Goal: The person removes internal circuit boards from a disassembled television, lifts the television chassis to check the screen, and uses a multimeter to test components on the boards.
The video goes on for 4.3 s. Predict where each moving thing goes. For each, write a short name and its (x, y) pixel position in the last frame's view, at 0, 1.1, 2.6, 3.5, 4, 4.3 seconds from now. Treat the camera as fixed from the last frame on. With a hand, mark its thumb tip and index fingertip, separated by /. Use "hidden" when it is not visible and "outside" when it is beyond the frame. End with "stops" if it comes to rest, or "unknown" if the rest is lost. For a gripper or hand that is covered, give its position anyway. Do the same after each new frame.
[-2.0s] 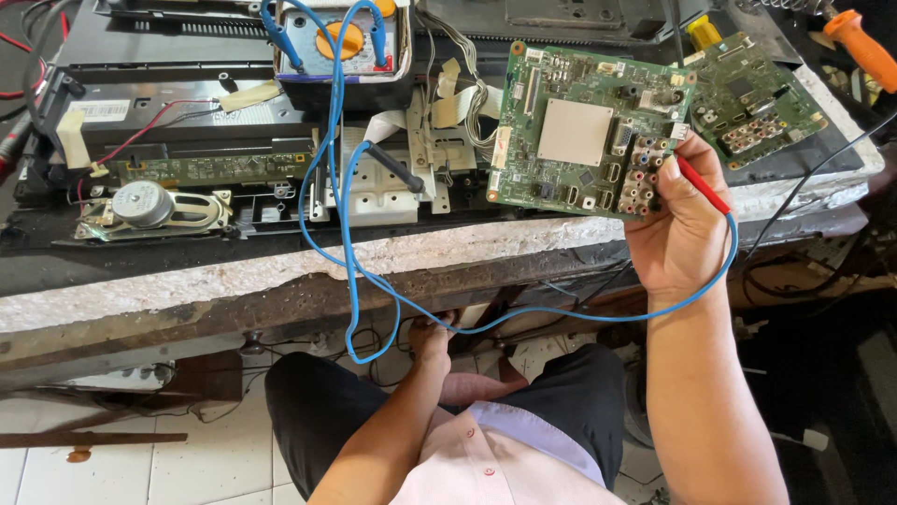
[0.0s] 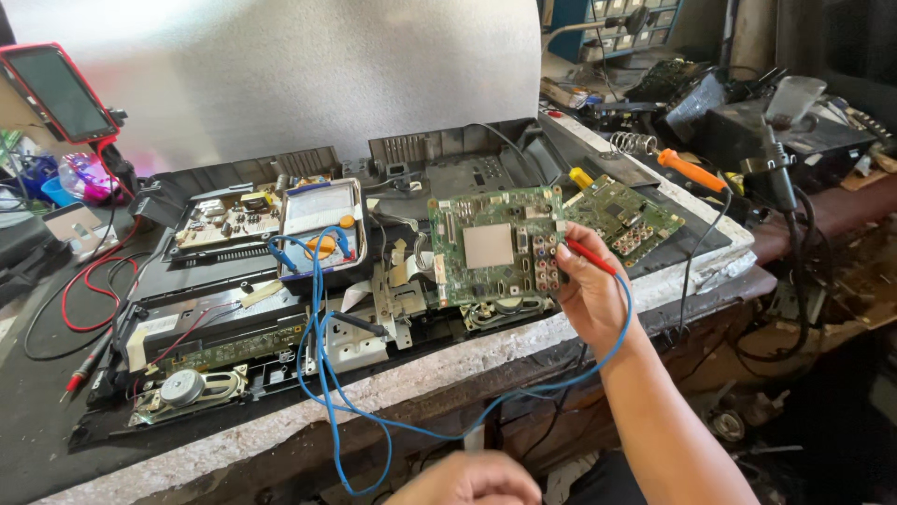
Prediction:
red test probe with blue lead: (591, 258) (595, 240) (543, 322) (556, 313) (537, 322) (535, 313)
right hand: (563, 251)/(562, 235) (568, 233)/(567, 219) (518, 308)/(513, 290) (532, 300)/(534, 281) (508, 312)/(514, 293) (507, 303)/(511, 287)

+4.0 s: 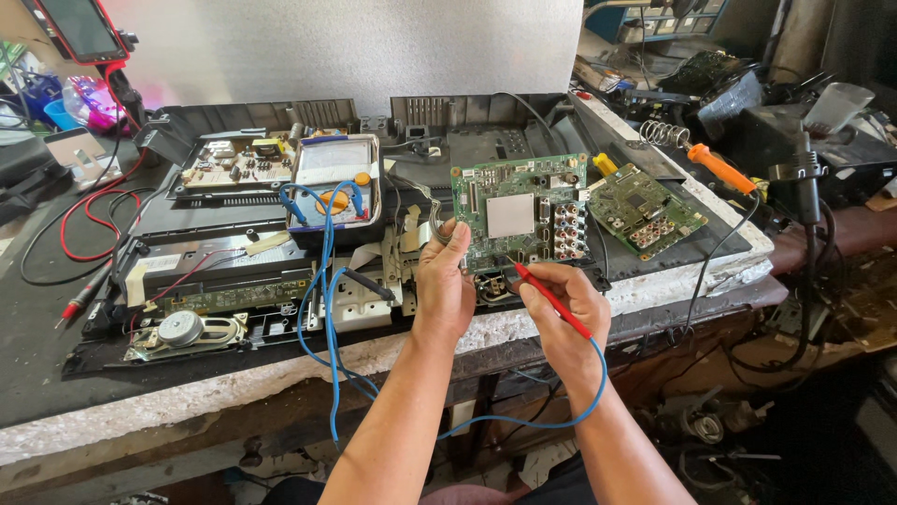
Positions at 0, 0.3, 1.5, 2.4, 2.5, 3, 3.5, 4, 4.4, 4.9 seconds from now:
red test probe with blue lead: (552, 300) (551, 291) (562, 279) (606, 213) (608, 214) (611, 217) (614, 218) (637, 259) (607, 262) (616, 255)
right hand: (524, 288)/(532, 269) (523, 278)/(529, 263) (536, 263)/(542, 248) (570, 199)/(587, 175) (570, 200)/(593, 171) (579, 202)/(601, 172) (576, 205)/(601, 166) (594, 252)/(613, 219) (559, 257)/(595, 225) (580, 245)/(610, 213)

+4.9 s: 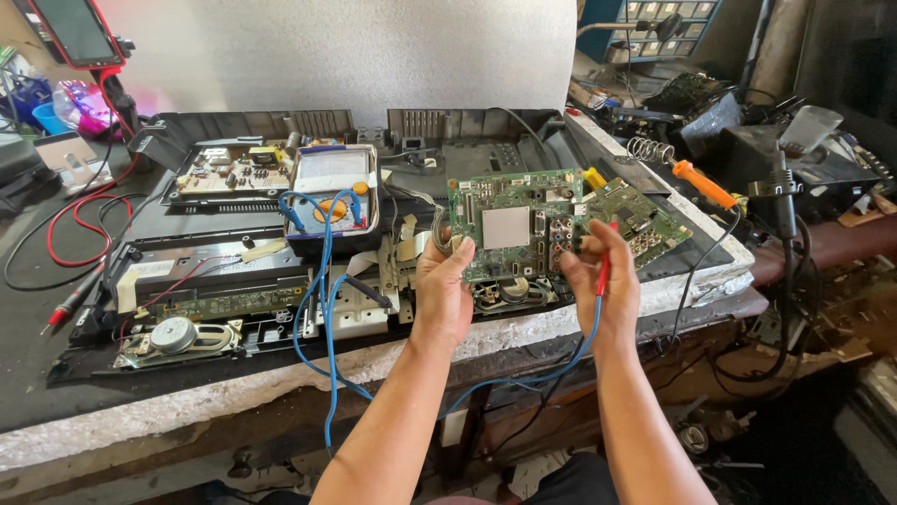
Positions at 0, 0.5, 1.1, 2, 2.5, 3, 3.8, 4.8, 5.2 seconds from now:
red test probe with blue lead: (605, 264) (563, 272) (539, 251) (535, 248) (522, 253) stops
right hand: (572, 254)/(600, 224) (549, 261)/(543, 239) (513, 237)/(516, 220) (505, 234)/(506, 219) (497, 240)/(499, 225) (495, 237)/(498, 222) (495, 237)/(498, 222) (497, 243)/(497, 230) (496, 245)/(497, 231)

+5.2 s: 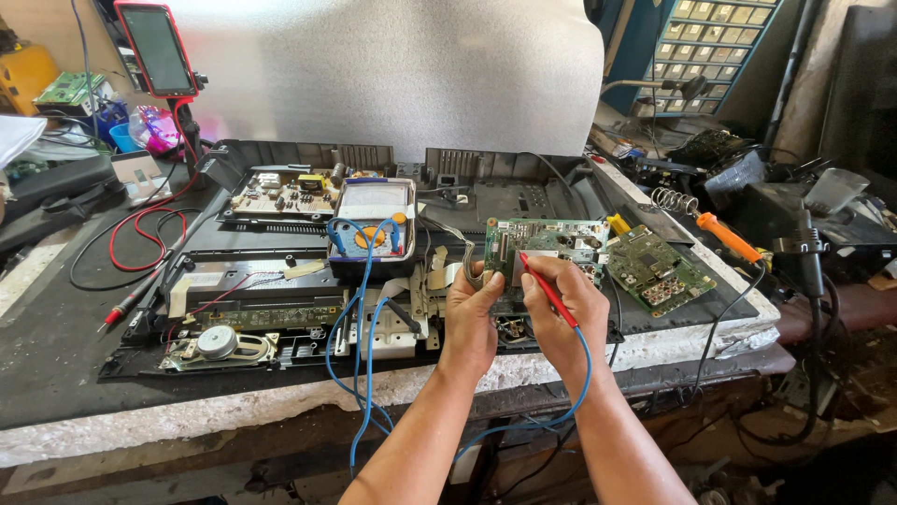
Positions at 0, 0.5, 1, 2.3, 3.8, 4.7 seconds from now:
green circuit board with square grey heatsink: (542, 265) (543, 265) (548, 268) (599, 209) (592, 230) (598, 224)
red test probe with blue lead: (549, 290) (550, 290) (678, 280) (698, 237) hidden hidden
analog multimeter with orange dial: (371, 224) (371, 224) (371, 224) (378, 218) (295, 272) (292, 274)
left hand: (504, 275)/(494, 267) (505, 274)/(492, 264) (501, 271)/(492, 265) (413, 246)/(330, 198) (336, 335)/(283, 279) (498, 321)/(510, 307)
right hand: (528, 276)/(530, 264) (529, 275)/(532, 262) (653, 261)/(660, 242) (671, 198)/(652, 201) (653, 217)/(649, 224) (663, 206)/(658, 220)

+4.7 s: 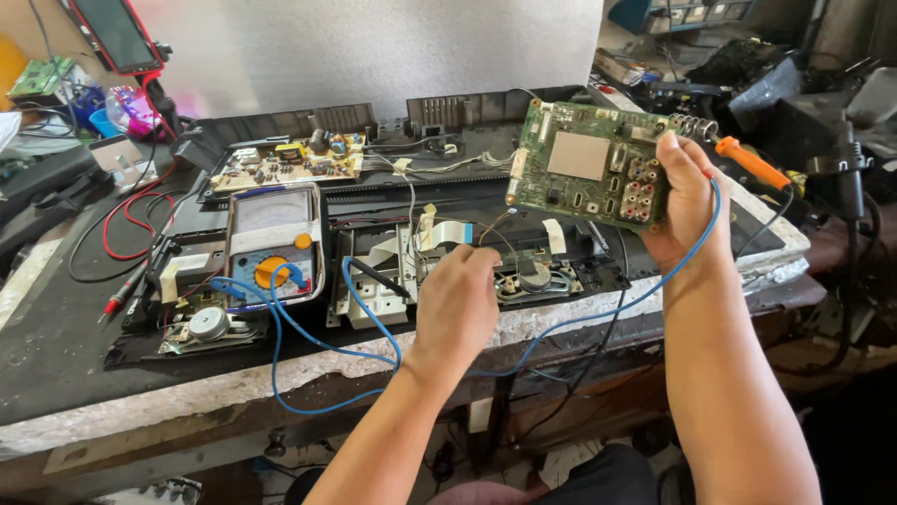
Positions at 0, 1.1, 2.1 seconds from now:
green circuit board with square grey heatsink: (590, 163) (517, 196) (538, 222)
red test probe with blue lead: hidden (653, 205) (587, 173)
left hand: (488, 279)/(500, 263) (489, 202)/(505, 208) (502, 235)/(501, 213)
right hand: (664, 134)/(659, 150) (616, 161)/(589, 162) (564, 201)/(546, 189)

